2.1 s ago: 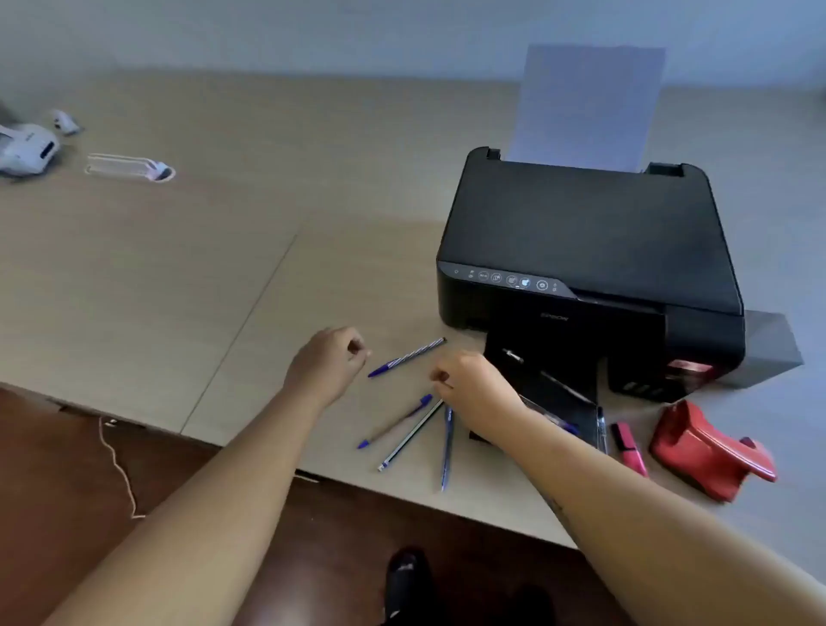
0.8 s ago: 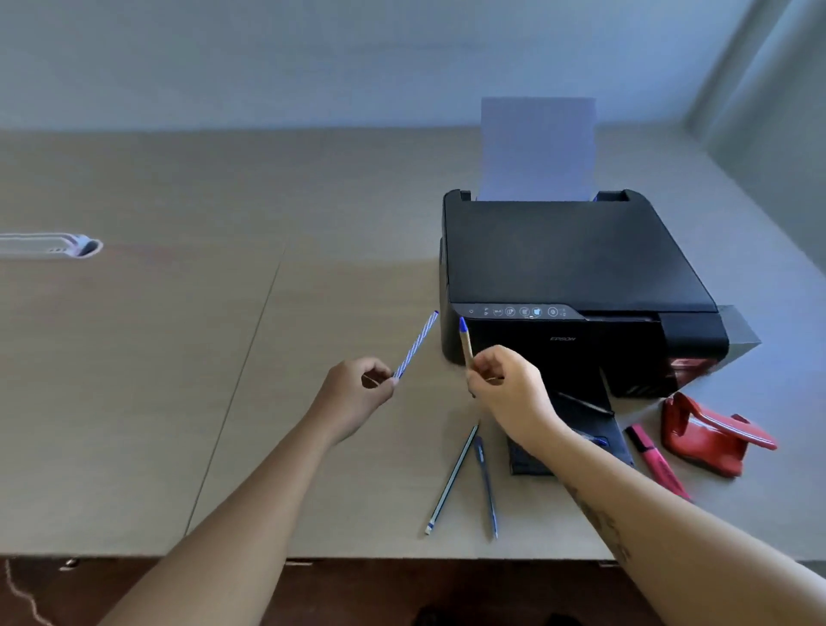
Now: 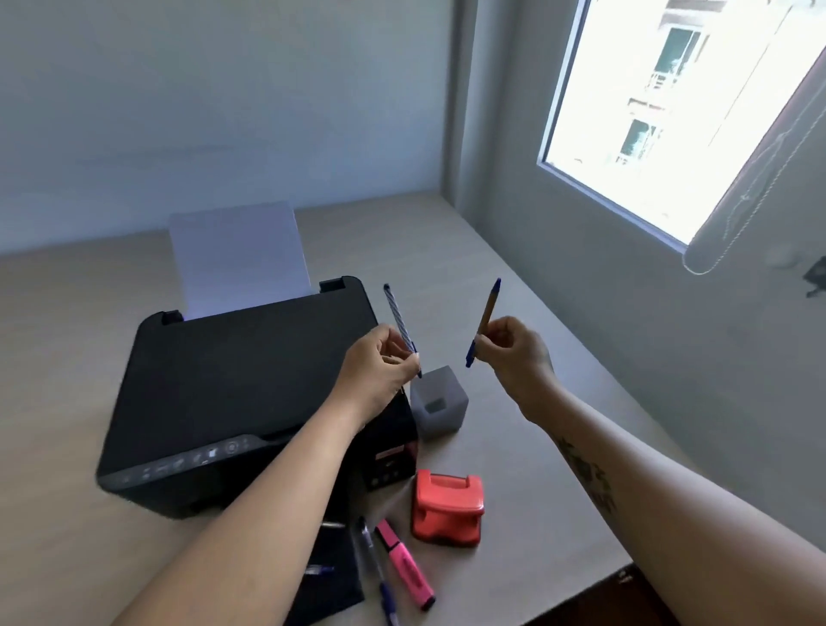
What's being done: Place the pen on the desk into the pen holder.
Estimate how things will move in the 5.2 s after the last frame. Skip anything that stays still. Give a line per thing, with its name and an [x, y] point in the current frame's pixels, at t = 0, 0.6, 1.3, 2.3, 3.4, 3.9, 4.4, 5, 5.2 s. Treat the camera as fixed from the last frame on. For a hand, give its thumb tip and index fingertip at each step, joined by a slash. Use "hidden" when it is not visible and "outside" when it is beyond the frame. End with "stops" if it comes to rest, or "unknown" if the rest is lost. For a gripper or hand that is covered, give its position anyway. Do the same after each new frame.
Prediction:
blue and white striped pen: [401, 329] [435, 389] [424, 389] stops
tan pen with blue cap: [484, 323] [461, 365] [441, 389] stops
solid blue pen: outside outside outside outside [243, 479] [472, 326] [461, 366] [450, 381] [450, 381]
left hand: [416, 358]/[406, 360] [445, 371]/[438, 374] [403, 340]/[401, 346] outside [199, 500]/[193, 503] [417, 338]/[407, 337] [439, 369]/[437, 369] [414, 348]/[410, 356] [379, 354]/[373, 362]
right hand: [475, 340]/[479, 336] [459, 372]/[458, 373] [459, 342]/[456, 344] outside [251, 509]/[256, 511] [461, 340]/[459, 341] [456, 370]/[456, 374] [458, 351]/[457, 350] [451, 345]/[450, 349]

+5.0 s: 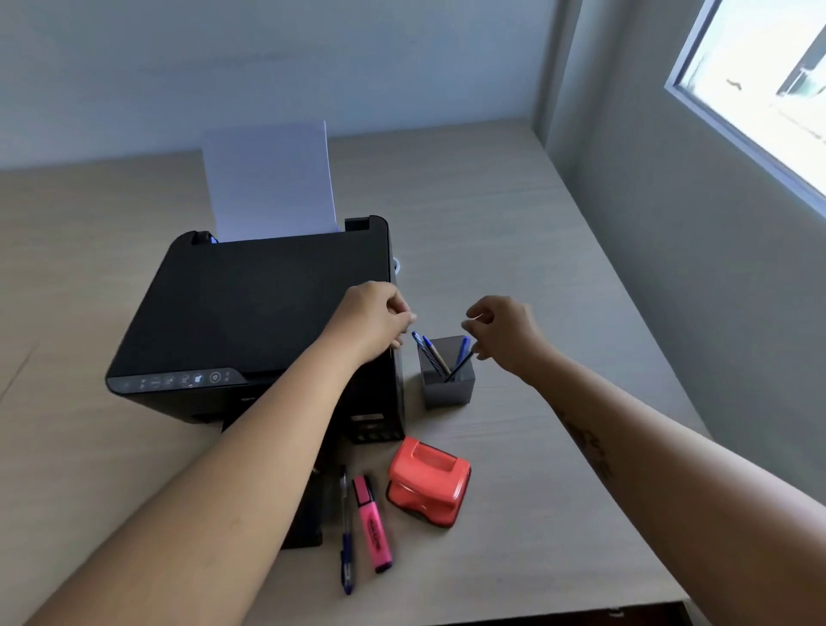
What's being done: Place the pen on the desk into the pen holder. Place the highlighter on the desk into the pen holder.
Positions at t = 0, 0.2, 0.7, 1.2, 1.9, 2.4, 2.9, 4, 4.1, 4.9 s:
clear pen with blue grip: [268, 489] [268, 489] [268, 489] [272, 488] [296, 431] [435, 279] [434, 324] hidden hidden hidden
clear pen with black grip: [291, 453] [291, 453] [291, 453] [282, 447] [332, 367] [537, 222] [478, 323] [432, 359] stops
left hand: [409, 312]/[404, 320] [360, 313]/[352, 321] [216, 429]/[209, 433] [231, 489]/[242, 475] [251, 446]/[252, 446] [416, 304]/[419, 288] [440, 340]/[435, 337] [342, 471]/[337, 479] [340, 511]/[337, 515] [343, 564]/[339, 573]
right hand: [468, 323]/[470, 320] [455, 315]/[453, 320] [272, 410]/[281, 422] [286, 458]/[292, 450] [332, 418]/[328, 413] [515, 258]/[519, 238] [474, 341]/[474, 340] [402, 419]/[400, 427] [383, 452]/[381, 458] [372, 536]/[375, 535]

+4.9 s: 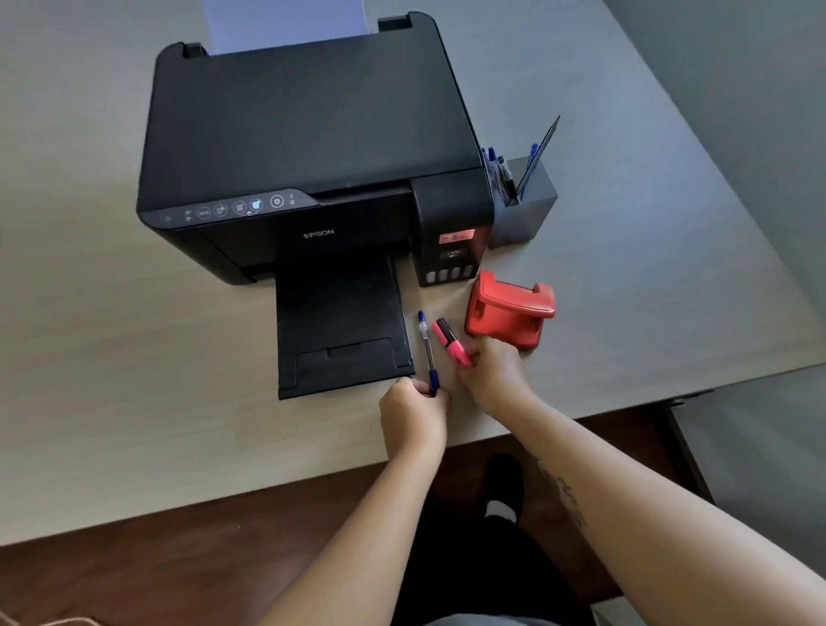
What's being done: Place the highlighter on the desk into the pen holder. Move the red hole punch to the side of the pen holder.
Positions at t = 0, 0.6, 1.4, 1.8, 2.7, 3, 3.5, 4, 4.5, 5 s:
clear pen with dark blue cap: [429, 355] [482, 323] [522, 150] [515, 171] hidden hidden hidden hidden hidden hidden
pink highlighter: [456, 347] [510, 273] [559, 130] [532, 170] [513, 177] stops
red hole punch: [508, 311] [508, 311] [508, 311] [508, 311] [514, 319] [526, 315] [584, 246] [566, 199] [562, 191] [585, 181]
gray square pen holder: [520, 203] [520, 203] [520, 203] [520, 203] [527, 197] [528, 196] [527, 192] [521, 166] [528, 155] [517, 167]
left hand: [441, 387]/[438, 395] [483, 362]/[478, 342] [539, 160]/[536, 160] [535, 179]/[527, 178] [531, 201]/[521, 203] [532, 204]/[523, 205] [542, 200]/[525, 206] [532, 182]/[522, 183] [544, 166]/[520, 154] [425, 120]/[409, 115]
right hand: [462, 364]/[462, 364] [505, 294]/[512, 289] [565, 119]/[565, 116] [541, 158]/[539, 154] [521, 317]/[527, 293] [555, 311]/[554, 285] [599, 237]/[594, 206] [574, 173]/[568, 164] [573, 158]/[567, 145] [525, 91]/[516, 70]

